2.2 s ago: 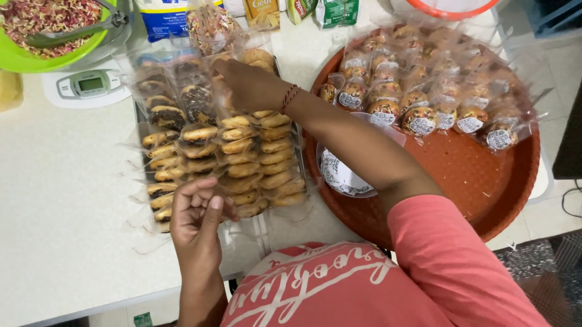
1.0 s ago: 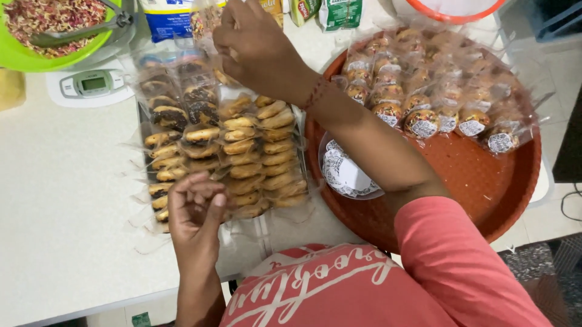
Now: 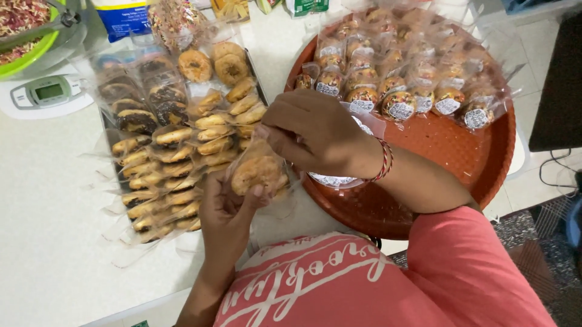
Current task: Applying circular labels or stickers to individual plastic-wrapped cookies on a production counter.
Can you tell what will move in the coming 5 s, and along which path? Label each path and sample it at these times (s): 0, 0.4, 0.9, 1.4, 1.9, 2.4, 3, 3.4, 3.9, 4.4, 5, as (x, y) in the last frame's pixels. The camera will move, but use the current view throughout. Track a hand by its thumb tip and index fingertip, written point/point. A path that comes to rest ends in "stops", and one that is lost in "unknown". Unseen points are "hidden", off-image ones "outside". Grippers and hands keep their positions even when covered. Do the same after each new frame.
plain donut in clear wrapper: (256, 174) (241, 177) (239, 175) (245, 178) (263, 188) (257, 186) (253, 183) (252, 184) (251, 181) (222, 46) (229, 75)
round black-and-white label: hidden hidden hidden (348, 132) (297, 141) (267, 178) (260, 175) (261, 179) (257, 188) hidden hidden
left hand: (259, 188)/(245, 178) (251, 189)/(231, 170) (247, 190)/(229, 170) (252, 194)/(235, 164) (265, 204)/(261, 176) (263, 202)/(259, 176) (259, 195)/(252, 165) (256, 197)/(251, 169) (256, 194)/(251, 169) (230, 194)/(211, 167) (215, 200)/(201, 176)
right hand: (263, 131)/(268, 133) (327, 165)/(329, 153) (332, 163)/(332, 154) (344, 143)/(337, 141) (311, 128)/(298, 127) (265, 153)/(253, 153) (279, 135)/(264, 163) (277, 138)/(265, 159) (272, 178)/(248, 139) (237, 52)/(237, 46) (259, 89)/(258, 97)

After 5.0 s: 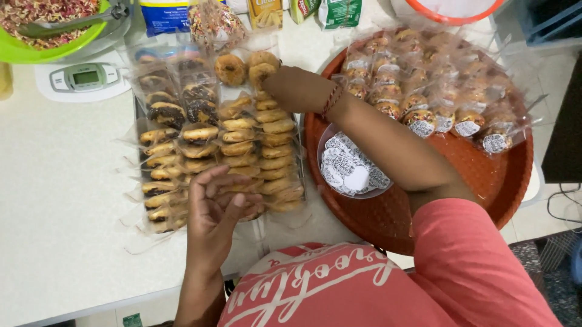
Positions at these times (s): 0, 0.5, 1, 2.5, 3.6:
plain donut in clear wrapper: (263, 70) (259, 63) (274, 178) (281, 183) (268, 176)
round black-and-white label: hidden hidden hidden (304, 160) (274, 179)
left hand: (239, 197)/(227, 171) (246, 197)/(234, 172) (283, 197)/(252, 156) (273, 198)/(251, 160) (268, 192)/(244, 158)
right hand: (285, 94)/(283, 102) (266, 53)/(261, 44) (278, 159)/(272, 146) (311, 145)/(303, 147) (297, 162)/(290, 173)

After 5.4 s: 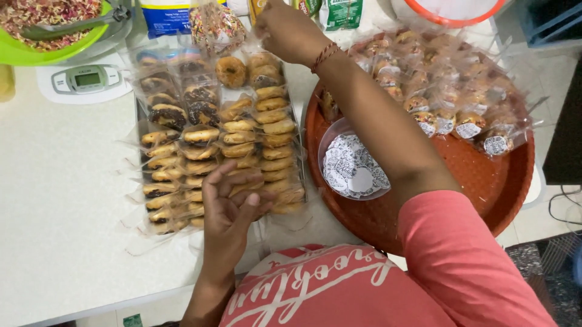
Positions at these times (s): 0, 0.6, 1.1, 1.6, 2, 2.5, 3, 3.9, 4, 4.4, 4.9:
plain donut in clear wrapper: (265, 77) (283, 157) (249, 182) (236, 74) (251, 76) (270, 80) stops
plain donut in clear wrapper: (262, 62) (273, 130) (334, 98) (395, 125) (396, 136) (379, 148) (291, 152) (298, 170) (301, 172) (297, 163) (291, 158)
round black-and-white label: (266, 82) (289, 163) (251, 193) (259, 150) (265, 119) (271, 85) stops
round black-and-white label: hidden hidden hidden hidden hidden hidden hidden (350, 139) (336, 149) (306, 156) (294, 152)
left hand: (253, 196)/(235, 166) (277, 195)/(235, 153) (244, 196)/(240, 170) (231, 88)/(229, 71) (220, 109)/(242, 96) (298, 138)/(289, 98) (282, 167)/(277, 143) (291, 177)/(289, 156) (295, 181)/(294, 159) (292, 175)/(290, 154) (288, 167)/(283, 148)
right hand: (268, 38)/(259, 35) (291, 95)/(288, 96) (356, 68)/(376, 88) (417, 103)/(433, 116) (408, 122)/(422, 126) (380, 153)/(386, 145) (354, 174)/(345, 164) (362, 133)/(357, 127) (348, 139)/(342, 134) (316, 143)/(311, 143) (341, 130)/(322, 143)

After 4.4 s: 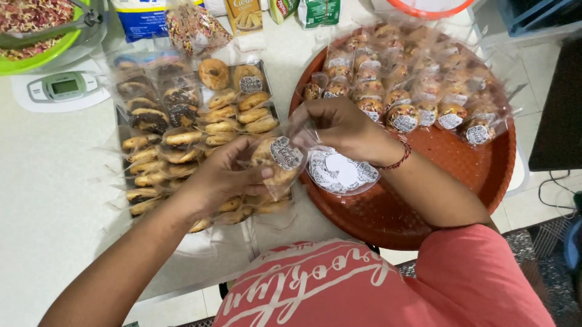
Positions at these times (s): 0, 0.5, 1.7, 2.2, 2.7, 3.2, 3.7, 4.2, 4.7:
plain donut in clear wrapper: (274, 160) (267, 155) (212, 73) (224, 97) (220, 93) stops
plain donut in clear wrapper: (214, 74) (214, 74) (214, 74) (214, 74) (215, 72) (210, 30) (218, 175) (228, 167) (266, 187)
round black-and-white label: (286, 153) (273, 149) hidden hidden hidden hidden hidden hidden hidden
left hand: (273, 172)/(272, 152) (268, 164)/(264, 146) (233, 115)/(229, 113) (212, 114)/(213, 109) (190, 99)/(196, 96) (194, 92)/(156, 51) (228, 192)/(228, 165) (240, 177)/(229, 154) (269, 200)/(266, 169)
right hand: (294, 140)/(290, 140) (317, 125)/(300, 139) (208, 61)/(204, 64) (223, 94)/(212, 88) (220, 32)/(226, 39) (213, 27)/(214, 30) (334, 147)/(317, 141) (329, 147)/(327, 142) (302, 123)/(300, 111)

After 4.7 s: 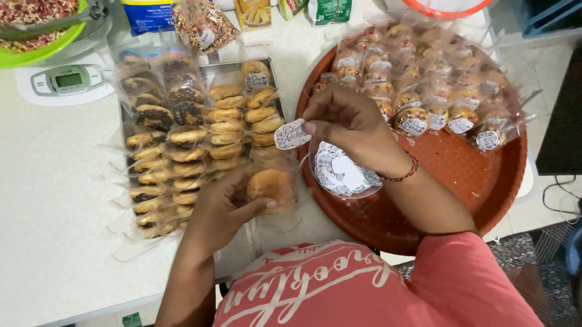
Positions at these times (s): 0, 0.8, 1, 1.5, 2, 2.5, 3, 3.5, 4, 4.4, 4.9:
plain donut in clear wrapper: (270, 189) (265, 185) (266, 185) (264, 181) (264, 181) (219, 35) (219, 76) (221, 67) stops
chocolate donut in clear wrapper: (187, 110) (187, 110) (187, 110) (187, 110) (187, 110) (187, 110) (187, 110) (187, 110) (188, 106) (190, 106) (167, 128)
round black-and-white label: (293, 134) (269, 181) (270, 183) (268, 180) (270, 181) (224, 41) (222, 56) (221, 69) stops
left hand: (273, 203)/(270, 170) (271, 195)/(267, 165) (272, 195)/(267, 165) (270, 191)/(263, 164) (269, 190)/(263, 164) (221, 190)/(207, 166) (154, 214)/(145, 201) (140, 116)/(139, 103) (182, 122)/(174, 107) (188, 123)/(177, 104) (165, 141)/(148, 126)
right hand: (308, 126)/(307, 113) (287, 153)/(279, 165) (301, 159)/(281, 167) (289, 177)/(271, 164) (279, 190)/(259, 127) (224, 34)/(228, 31) (233, 66)/(230, 74) (336, 151)/(317, 129) (344, 171)/(341, 146) (336, 175)/(334, 152) (335, 161)/(333, 160)

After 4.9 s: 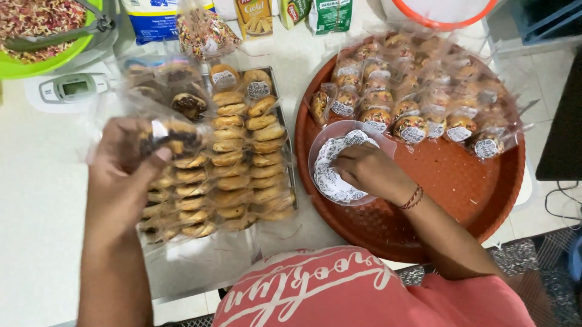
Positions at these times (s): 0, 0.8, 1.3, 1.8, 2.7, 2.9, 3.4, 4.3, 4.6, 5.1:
chocolate donut in clear wrapper: (171, 141) (266, 200) (264, 196) (262, 192) (165, 137) (167, 102) hidden hidden (152, 125) (152, 125)
chocolate donut in clear wrapper: (188, 104) (188, 104) (188, 104) (188, 104) (188, 104) (188, 104) (188, 104) (179, 88) (243, 214) (250, 193)
round black-and-white label: hidden (287, 165) (293, 170) (268, 187) (173, 142) (171, 102) hidden hidden hidden hidden
left hand: (168, 152)/(152, 137) (269, 209)/(259, 177) (270, 203)/(256, 173) (263, 195)/(248, 169) (162, 147)/(149, 129) (162, 111)/(148, 105) (148, 135)/(184, 130) (143, 98)/(134, 100) (267, 203)/(261, 202) (262, 204)/(258, 191)
right hand: (335, 169)/(332, 167) (302, 164)/(293, 153) (305, 163)/(299, 154) (283, 180)/(281, 173) (322, 143)/(278, 136) (336, 144)/(306, 131) (351, 148)/(343, 138) (318, 153)/(316, 141) (270, 205)/(278, 195) (341, 174)/(333, 159)

